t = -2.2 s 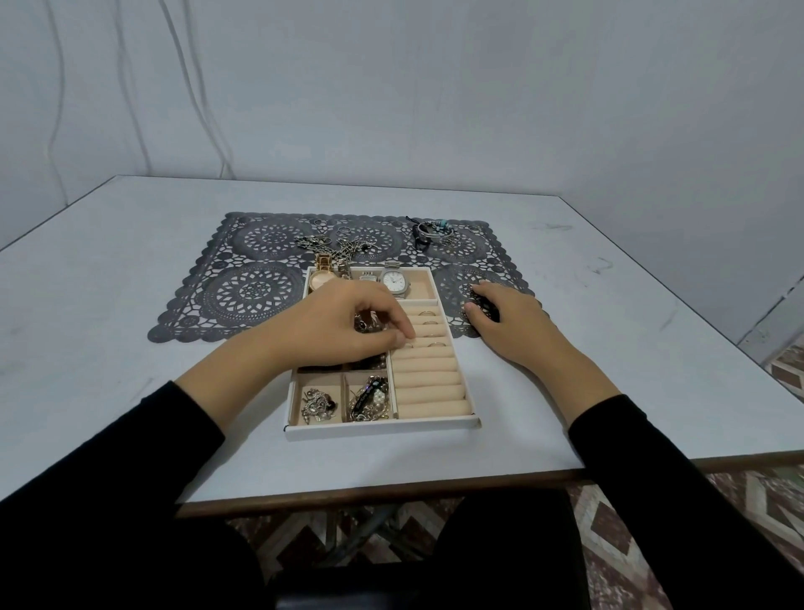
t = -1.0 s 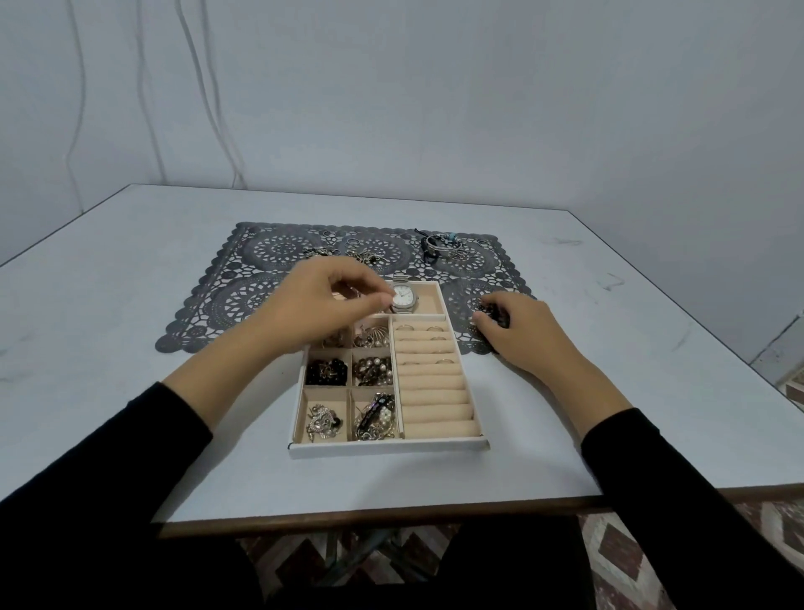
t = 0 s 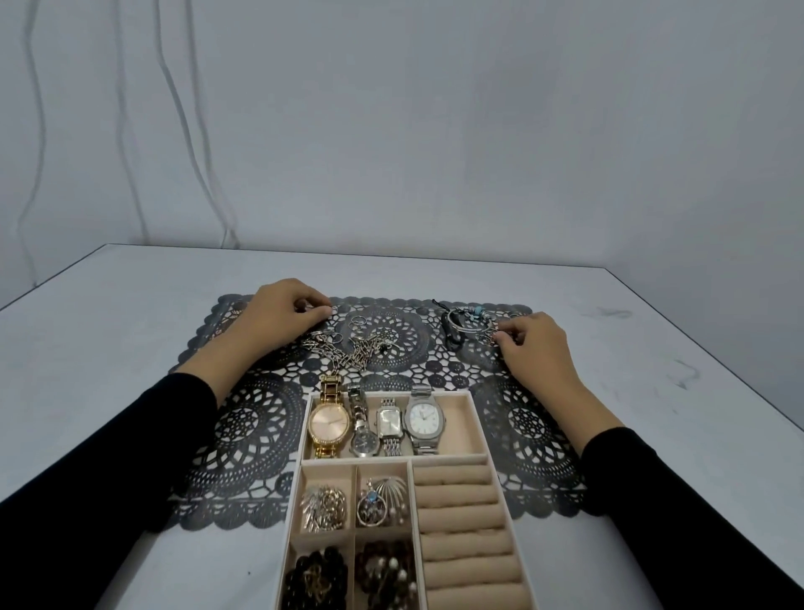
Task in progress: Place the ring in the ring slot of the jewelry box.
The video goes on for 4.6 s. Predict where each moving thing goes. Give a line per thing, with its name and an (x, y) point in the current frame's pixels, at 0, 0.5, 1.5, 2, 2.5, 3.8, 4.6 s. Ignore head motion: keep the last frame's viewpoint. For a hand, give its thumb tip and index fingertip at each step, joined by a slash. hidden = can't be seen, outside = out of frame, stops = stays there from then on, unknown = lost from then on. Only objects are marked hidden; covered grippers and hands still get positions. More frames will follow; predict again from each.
thin metal ring: (495, 328) (501, 334) (515, 327) (523, 334) (518, 387) (492, 560) (489, 554)
thin metal ring: hidden (333, 311) (327, 310) (322, 314) (368, 367) (407, 418) (411, 421)
left hand: (332, 307)/(332, 305) (332, 309)/(332, 304) (320, 310)/(323, 306) (320, 319)/(314, 313) (364, 393)/(359, 380) (405, 447)/(400, 434) (406, 451)/(401, 439)
right hand: (498, 330)/(496, 325) (504, 331)/(503, 329) (520, 331)/(517, 326) (523, 343)/(523, 333) (527, 403)/(523, 392) (512, 577)/(502, 576) (509, 580)/(495, 568)

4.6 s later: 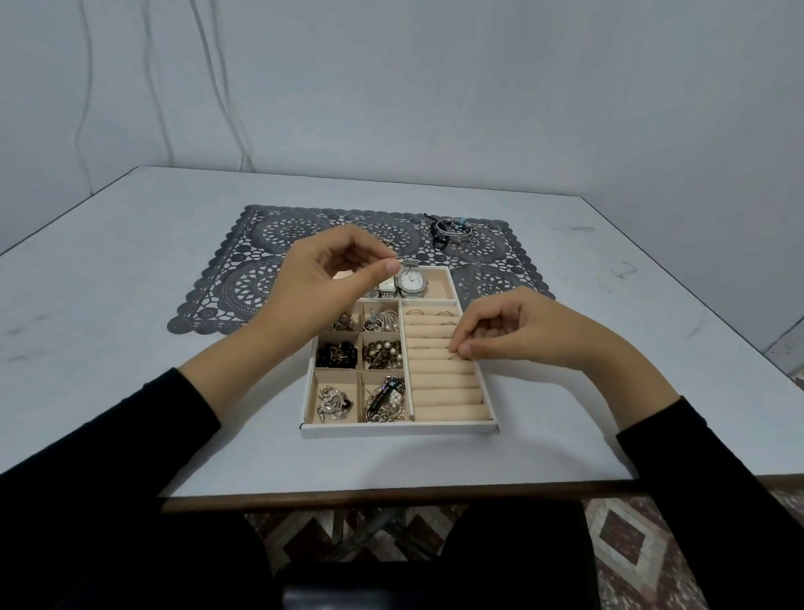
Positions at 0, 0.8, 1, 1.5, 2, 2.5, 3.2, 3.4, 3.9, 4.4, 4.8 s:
thin metal ring: (401, 265) (413, 281) (425, 305) (430, 351) (427, 353) (427, 355) stops
left hand: (396, 265)/(393, 258) (408, 282)/(406, 273) (417, 305)/(415, 296) (430, 350)/(428, 340) (428, 346)/(429, 343) (425, 353)/(427, 346) (356, 229)/(358, 230) (340, 215)/(344, 217) (359, 217)/(360, 213) (367, 222)/(366, 217) (367, 222)/(369, 216)
right hand: (461, 352)/(453, 347) (495, 274)/(489, 265) (493, 289)/(493, 271) (488, 299)/(496, 299) (487, 296)/(493, 297) (488, 297)/(494, 296) (483, 275)/(484, 265) (480, 257)/(482, 250) (472, 233)/(475, 231) stops

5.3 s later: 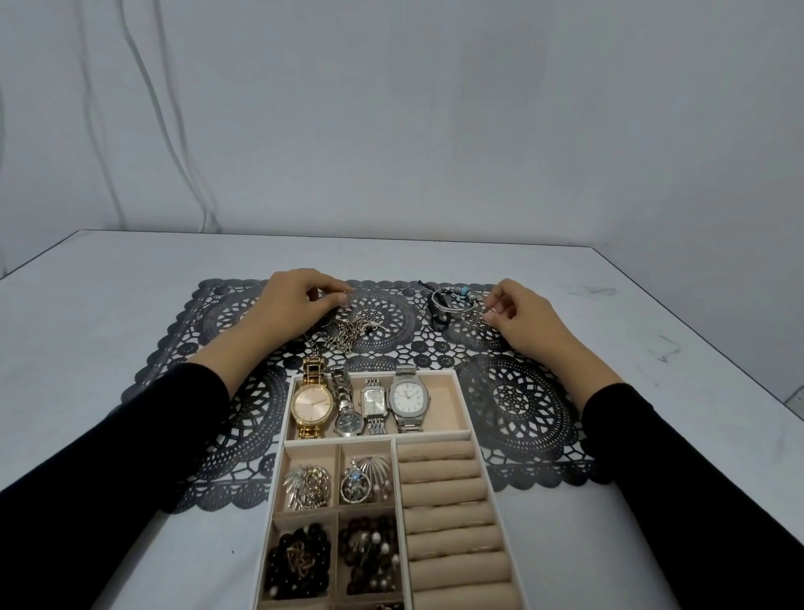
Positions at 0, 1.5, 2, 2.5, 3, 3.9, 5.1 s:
thin metal ring: (484, 311) (478, 485) (482, 543) (480, 537) (484, 538) (478, 532) (478, 532)
thin metal ring: (350, 296) (386, 387) (400, 396) (405, 401) (408, 401) (422, 418) (435, 533)
left hand: (348, 295)/(351, 288) (378, 425)/(373, 407) (389, 438)/(384, 421) (393, 439)/(387, 427) (395, 440)/(388, 430) (413, 469)/(406, 451) (444, 597)/(442, 574)
right hand: (486, 313)/(486, 307) (509, 520)/(499, 495) (501, 570)/(489, 558) (506, 568)/(482, 565) (503, 587)/(479, 575) (510, 427)/(495, 417) (511, 421)/(510, 400)

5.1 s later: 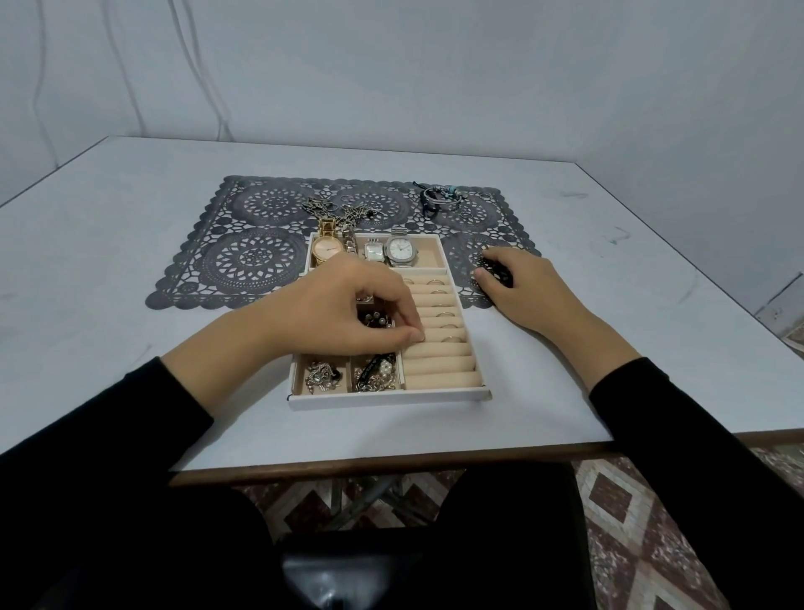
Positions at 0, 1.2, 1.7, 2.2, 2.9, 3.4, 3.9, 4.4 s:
thin metal ring: hidden hidden hidden hidden (461, 211) (463, 211) (467, 205) (472, 195)
thin metal ring: hidden hidden hidden hidden hidden (354, 197) (353, 190) (340, 178)
left hand: (420, 333)/(419, 326) (418, 333)/(418, 322) (378, 225)/(377, 220) (330, 186)/(332, 182) (354, 199)/(354, 195) (354, 200)/(355, 193) (350, 191)/(353, 186) (336, 181)/(336, 174)
right hand: (479, 268)/(481, 259) (476, 269)/(480, 253) (483, 251)/(483, 243) (467, 212)/(470, 207) (460, 212)/(466, 212) (462, 213)/(468, 208) (472, 205)/(466, 202) (475, 201)/(478, 191)

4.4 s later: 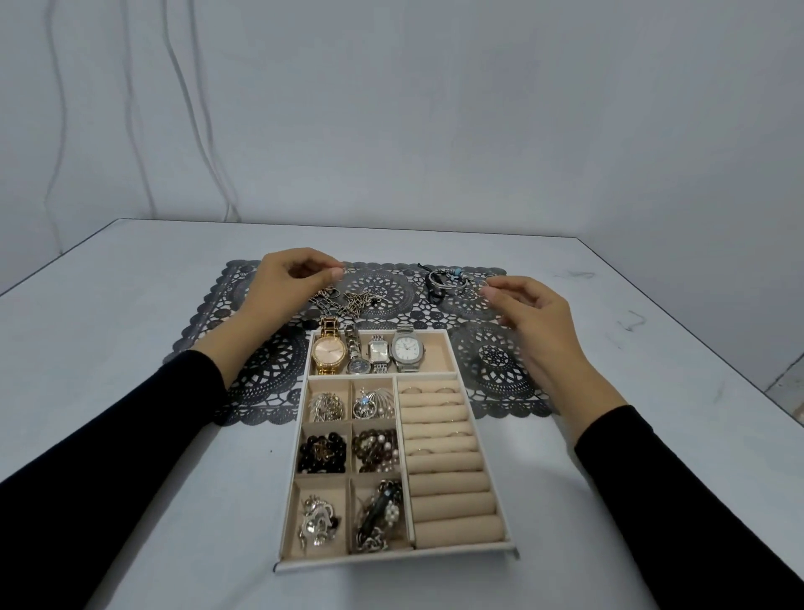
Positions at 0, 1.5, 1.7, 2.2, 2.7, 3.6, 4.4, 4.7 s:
thin metal ring: (480, 289) (467, 483) (468, 488) (477, 488) (473, 489) (467, 468) stops
thin metal ring: (344, 270) (402, 380) (404, 382) (407, 385) (407, 387) (421, 400) (443, 485) (441, 489)
left hand: (340, 274)/(340, 267) (394, 383)/(396, 367) (397, 387)/(397, 369) (397, 388)/(398, 371) (399, 392)/(400, 376) (413, 405)/(413, 390) (446, 485)/(448, 467) (441, 488)/(447, 477)
right hand: (484, 296)/(486, 285) (473, 479)/(467, 472) (479, 488)/(469, 480) (486, 486)/(471, 488) (480, 491)/(464, 485) (503, 351)/(493, 344) (499, 369)/(496, 364) (500, 369)/(497, 364)

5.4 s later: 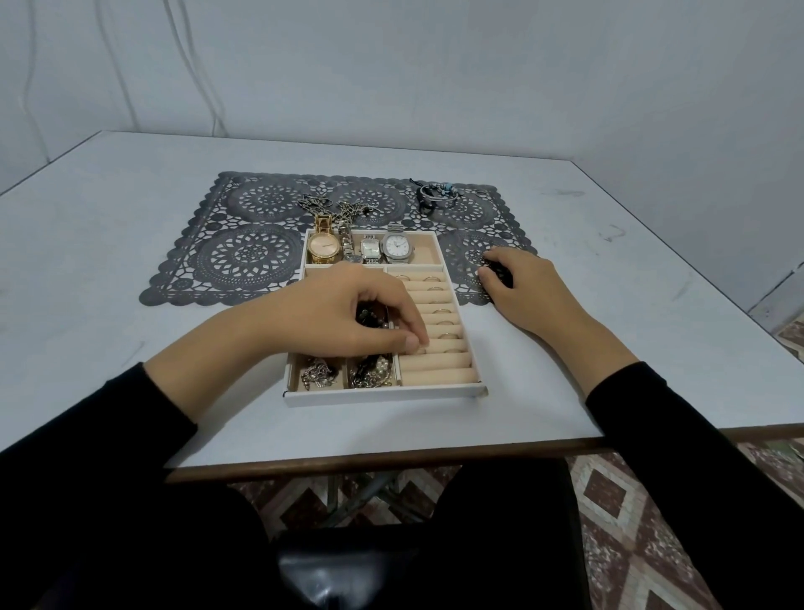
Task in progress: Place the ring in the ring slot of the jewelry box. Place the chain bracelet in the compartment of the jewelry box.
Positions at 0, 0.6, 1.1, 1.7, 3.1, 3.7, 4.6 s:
silver bangle with turquoise bead: (438, 192) (438, 192) (438, 192) (438, 192) (444, 162) (455, 154) (458, 142)
black cord bracelet: (425, 200) (425, 200) (425, 200) (425, 200) (421, 187) (422, 192) (396, 144)
left hand: (423, 343)/(431, 337) (424, 345)/(430, 337) (418, 303)/(423, 292) (320, 186)/(327, 183) (409, 191)/(419, 189) (415, 198)/(415, 200) (386, 154)/(385, 155)
right hand: (484, 267)/(481, 263) (484, 266)/(482, 265) (483, 261)/(479, 259) (482, 207)/(484, 206) (460, 170)/(455, 171) (478, 158)/(472, 157) (486, 146)/(479, 144)

